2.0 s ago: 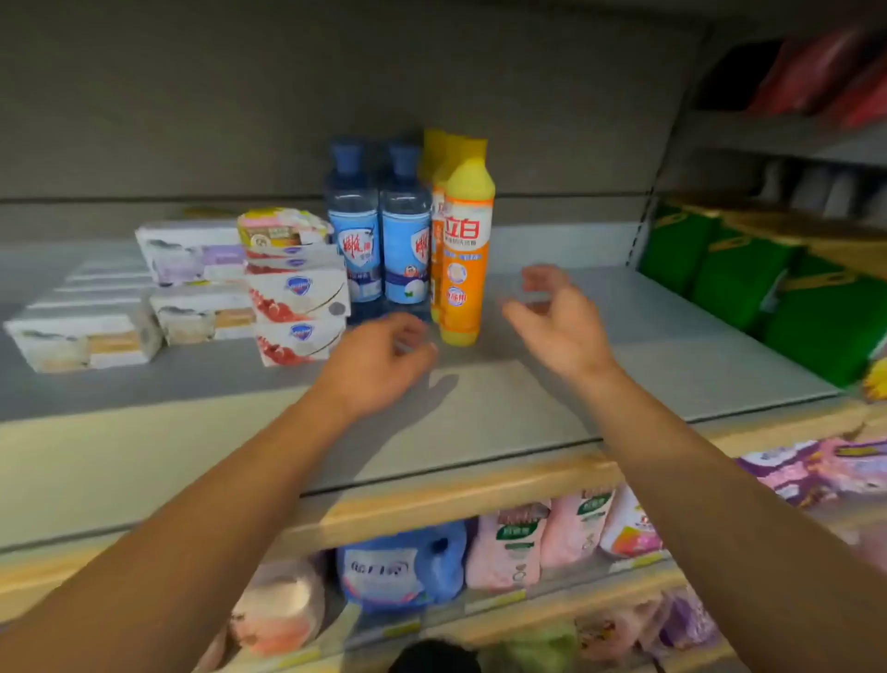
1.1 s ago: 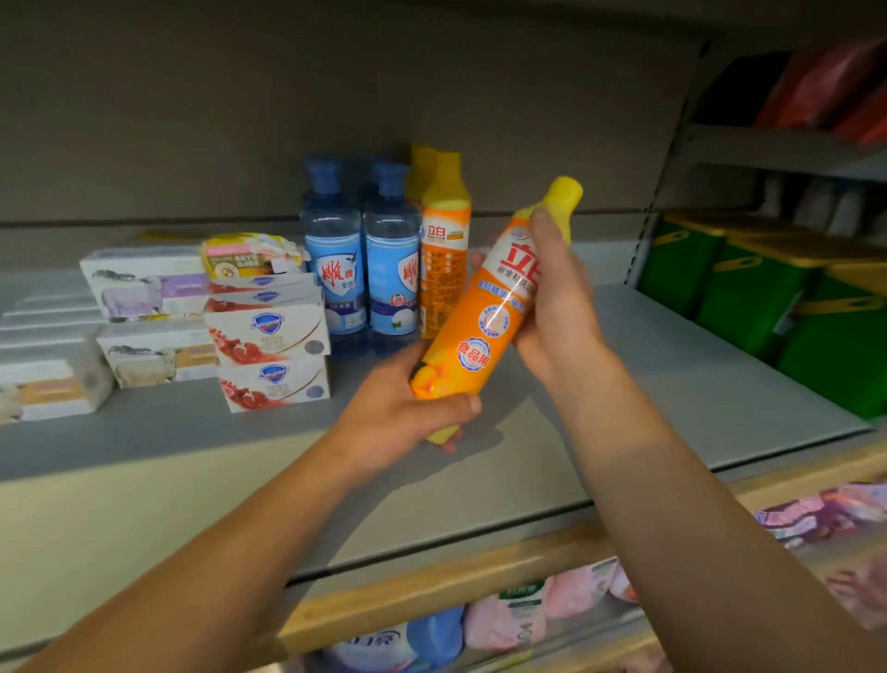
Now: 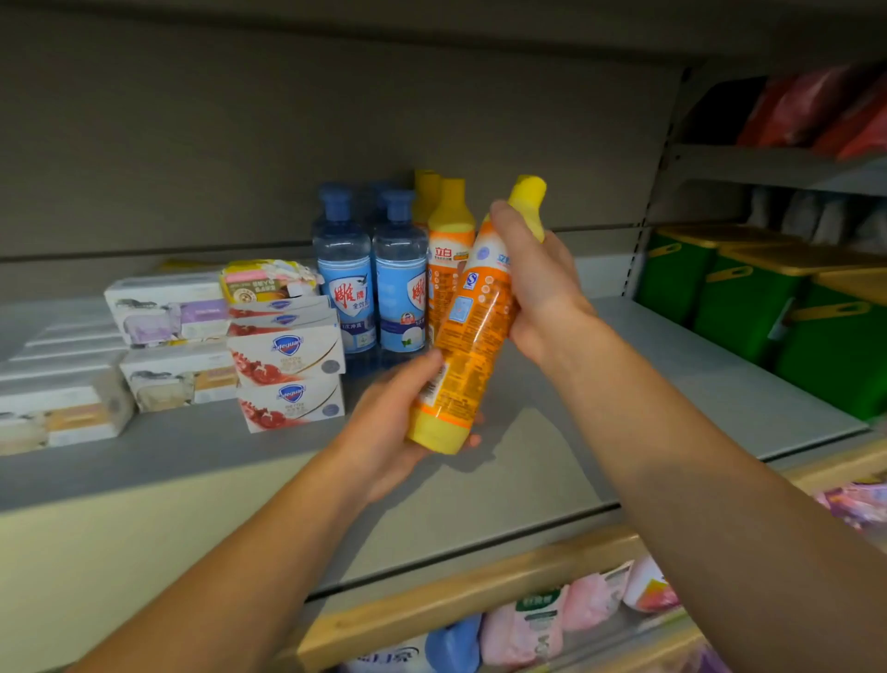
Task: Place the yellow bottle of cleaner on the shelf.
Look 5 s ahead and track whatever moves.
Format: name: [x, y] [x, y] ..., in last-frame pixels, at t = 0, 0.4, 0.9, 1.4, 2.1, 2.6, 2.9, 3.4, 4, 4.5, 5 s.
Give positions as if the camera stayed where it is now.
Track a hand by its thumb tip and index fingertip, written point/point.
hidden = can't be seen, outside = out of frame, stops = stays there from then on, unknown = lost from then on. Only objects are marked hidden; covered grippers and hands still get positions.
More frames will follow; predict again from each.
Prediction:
yellow and orange cleaner bottle: [480, 316] [460, 315] [489, 324] [524, 324] [553, 272] [518, 260] [498, 249] [490, 245] [515, 247] stops
yellow and orange cleaner bottle: [448, 258] [448, 258] [448, 258] [448, 258] [448, 258] [448, 258] [448, 258] [448, 258] [482, 271] [496, 276] [552, 318]
left hand: [454, 353]/[472, 359] [429, 352]/[482, 375] [485, 388]/[484, 371] [495, 380]/[499, 369] [479, 398]/[448, 379] [479, 398]/[450, 383] [482, 398]/[452, 376] [483, 398]/[452, 377] [457, 393]/[445, 363] [479, 366]/[447, 325] [490, 389]/[490, 378]
right hand: [485, 206]/[488, 231] [486, 218]/[471, 236] [479, 224]/[504, 239] [481, 298]/[488, 297] [510, 288]/[526, 265] [480, 311]/[506, 291] [466, 296]/[489, 280] [457, 292]/[479, 281] [445, 251]/[459, 245] [474, 257]/[477, 262] [548, 245]/[536, 258]

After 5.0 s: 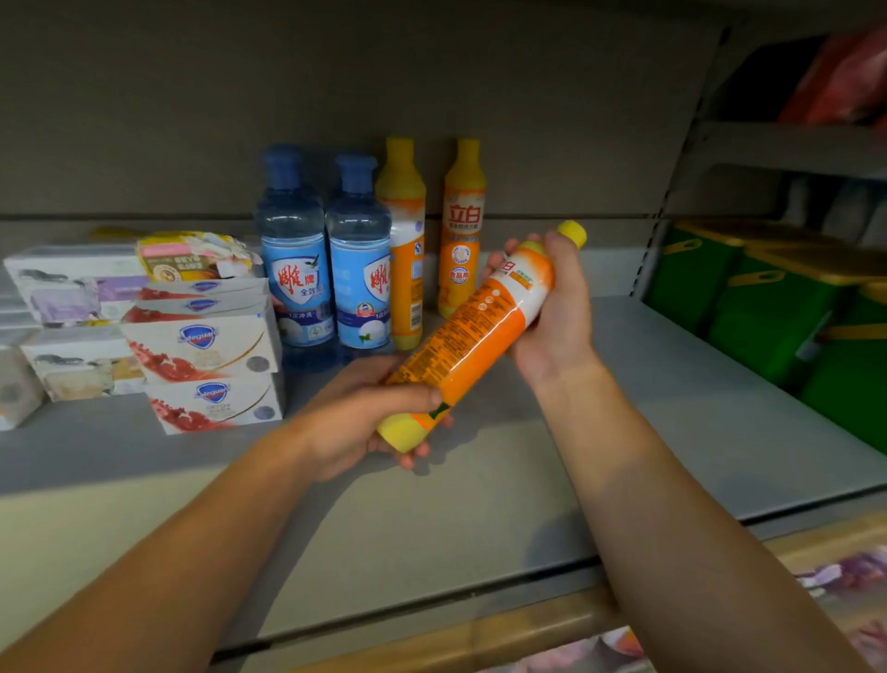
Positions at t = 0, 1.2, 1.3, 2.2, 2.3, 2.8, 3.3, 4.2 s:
yellow and orange cleaner bottle: [478, 333] [462, 304] [450, 298] [490, 268] [489, 269] [497, 253] [478, 241] [470, 238]
left hand: [442, 405]/[450, 389] [443, 354]/[435, 350] [441, 345]/[426, 345] [439, 411]/[419, 376] [440, 411]/[420, 378] [437, 410]/[419, 379] [440, 410]/[422, 373] [433, 408]/[420, 370]
right hand: [530, 230]/[517, 245] [487, 240]/[468, 247] [458, 250]/[452, 256] [463, 286]/[489, 254] [461, 298]/[489, 262] [469, 309]/[502, 282] [454, 300]/[487, 271] [441, 210]/[447, 191]

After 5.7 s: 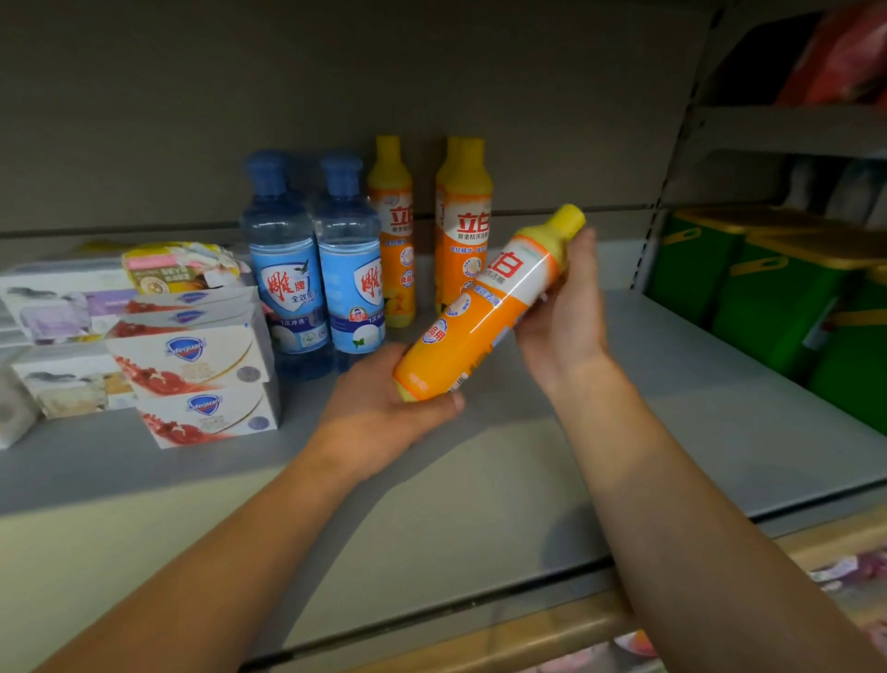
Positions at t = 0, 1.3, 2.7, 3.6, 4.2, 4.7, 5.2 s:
yellow and orange cleaner bottle: [485, 305] [434, 299] [492, 257] [469, 269] stops
yellow and orange cleaner bottle: [394, 233] [394, 233] [394, 233] [394, 233] [394, 233] [404, 234] [410, 255]
left hand: [463, 394]/[431, 369] [386, 329]/[435, 354] [439, 420]/[421, 376] [431, 425]/[418, 381] [373, 433]/[368, 395] [374, 427]/[368, 397] [376, 436]/[367, 405]
right hand: [576, 233]/[526, 240] [467, 262]/[452, 267] [465, 294]/[497, 261] [481, 300]/[524, 275] [388, 144]/[387, 124] [384, 155]/[392, 125] [411, 183]/[422, 163]

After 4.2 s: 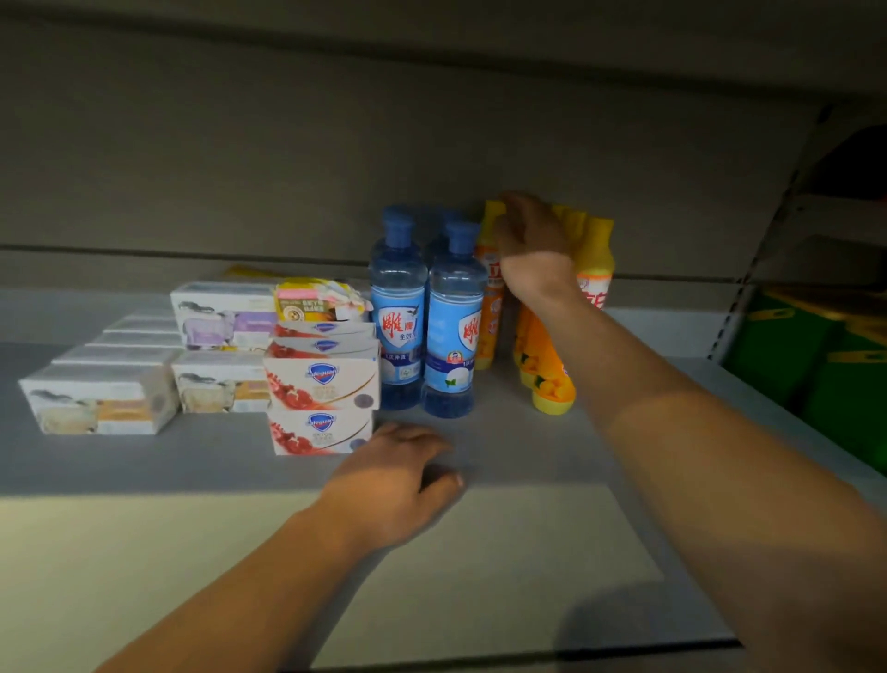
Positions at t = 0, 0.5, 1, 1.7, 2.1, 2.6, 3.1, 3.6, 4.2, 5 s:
yellow and orange cleaner bottle: [491, 284] [496, 286] [508, 310] [534, 382] [521, 394] [528, 396] [486, 378] [508, 365] [507, 376] [622, 350]
left hand: [462, 471]/[455, 434] [462, 466]/[454, 436] [462, 475]/[451, 443] [515, 476]/[504, 415] [478, 446]/[500, 424] [505, 483]/[475, 400] [426, 401]/[482, 426] [486, 453]/[464, 431] [481, 439]/[477, 431] [501, 515]/[493, 455]
right hand: [504, 214]/[503, 195] [492, 218]/[501, 192] [523, 250]/[534, 232] [592, 259]/[591, 244] [585, 285]/[532, 296] [592, 318]/[563, 325] [511, 368]/[495, 324] [494, 347]/[543, 333] [499, 347]/[512, 328] [578, 357]/[632, 322]

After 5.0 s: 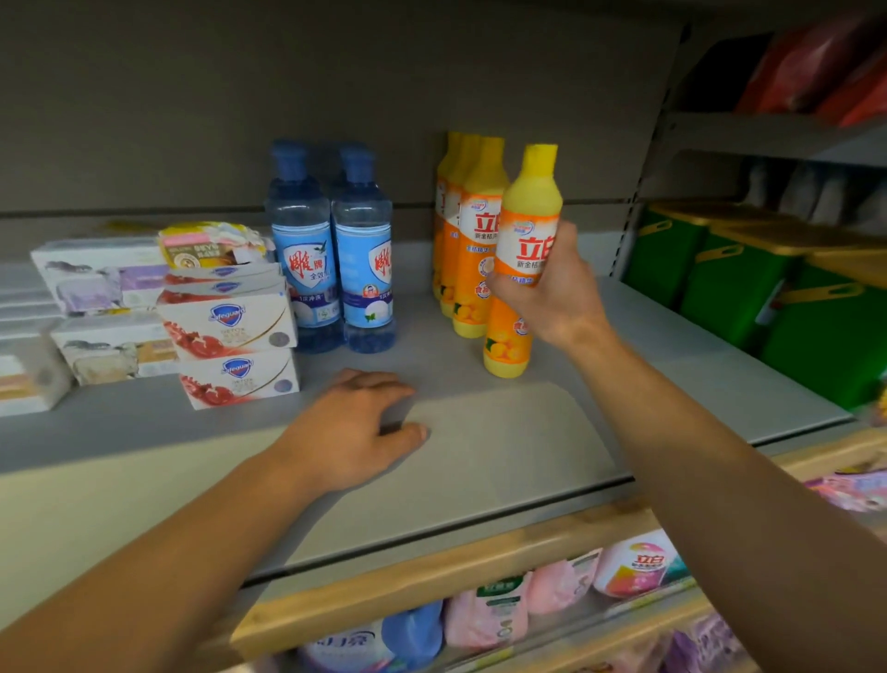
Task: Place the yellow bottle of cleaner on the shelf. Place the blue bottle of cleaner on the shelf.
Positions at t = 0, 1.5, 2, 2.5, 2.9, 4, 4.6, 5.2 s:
yellow and orange cleaner bottle: [523, 264] [505, 251] stops
blue cleaner bottle: [364, 251] [364, 251] [364, 251] [364, 253] [346, 294] [364, 329] [322, 311] [352, 306]
left hand: [427, 423]/[417, 376] [424, 426]/[414, 383] [378, 431]/[375, 393] [305, 387]/[310, 371] [349, 398]/[334, 340] [351, 422]/[324, 333] [254, 356]/[328, 358] [339, 400]/[312, 346]
right hand: [483, 273]/[528, 236] [474, 336]/[512, 304] [410, 298]/[431, 277] [348, 277]/[377, 261] [334, 302]/[355, 299] [412, 237]/[406, 255] [371, 245]/[350, 236] [373, 240]/[396, 244]

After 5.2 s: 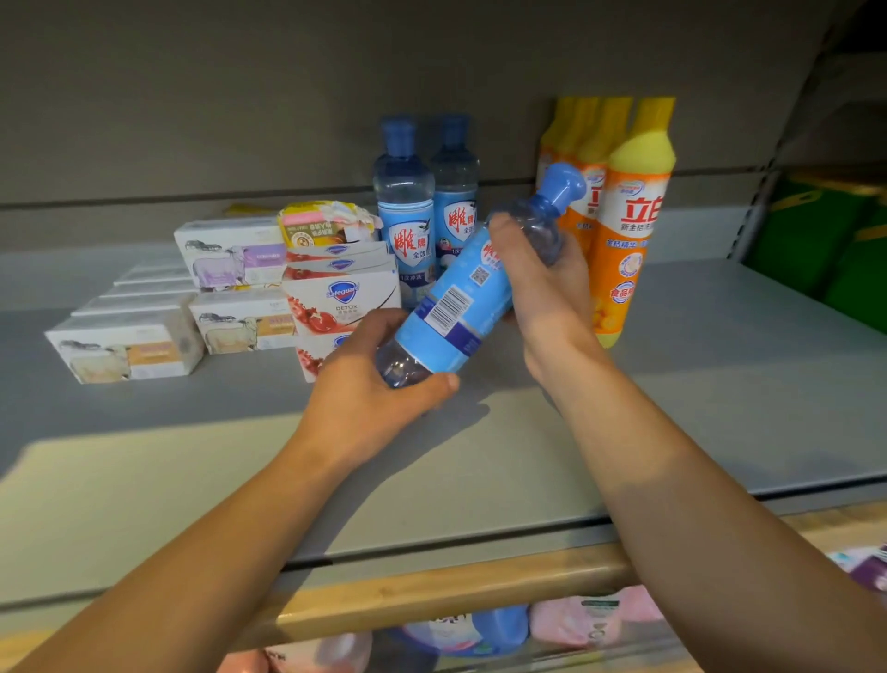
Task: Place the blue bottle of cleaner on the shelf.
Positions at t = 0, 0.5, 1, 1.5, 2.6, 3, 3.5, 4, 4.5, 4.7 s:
blue cleaner bottle: [471, 284] [455, 278] [453, 277] [719, 280] [664, 218] [626, 207] [615, 203] [647, 194] hidden hidden
left hand: [453, 381]/[425, 325] [410, 352]/[443, 340] [461, 375]/[435, 331] [695, 404]/[646, 344] [574, 371]/[540, 345] [576, 370]/[542, 340] [574, 371]/[542, 338] [553, 353]/[539, 331] [441, 318]/[454, 312] [425, 326]/[442, 322]
right hand: [495, 214]/[510, 219] [456, 253]/[484, 206] [428, 265]/[486, 183] [664, 323]/[689, 280] [634, 283]/[662, 254] [601, 258]/[623, 234] [592, 254]/[607, 240] [661, 298]/[662, 294] [509, 294]/[516, 283] [467, 223]/[488, 209]

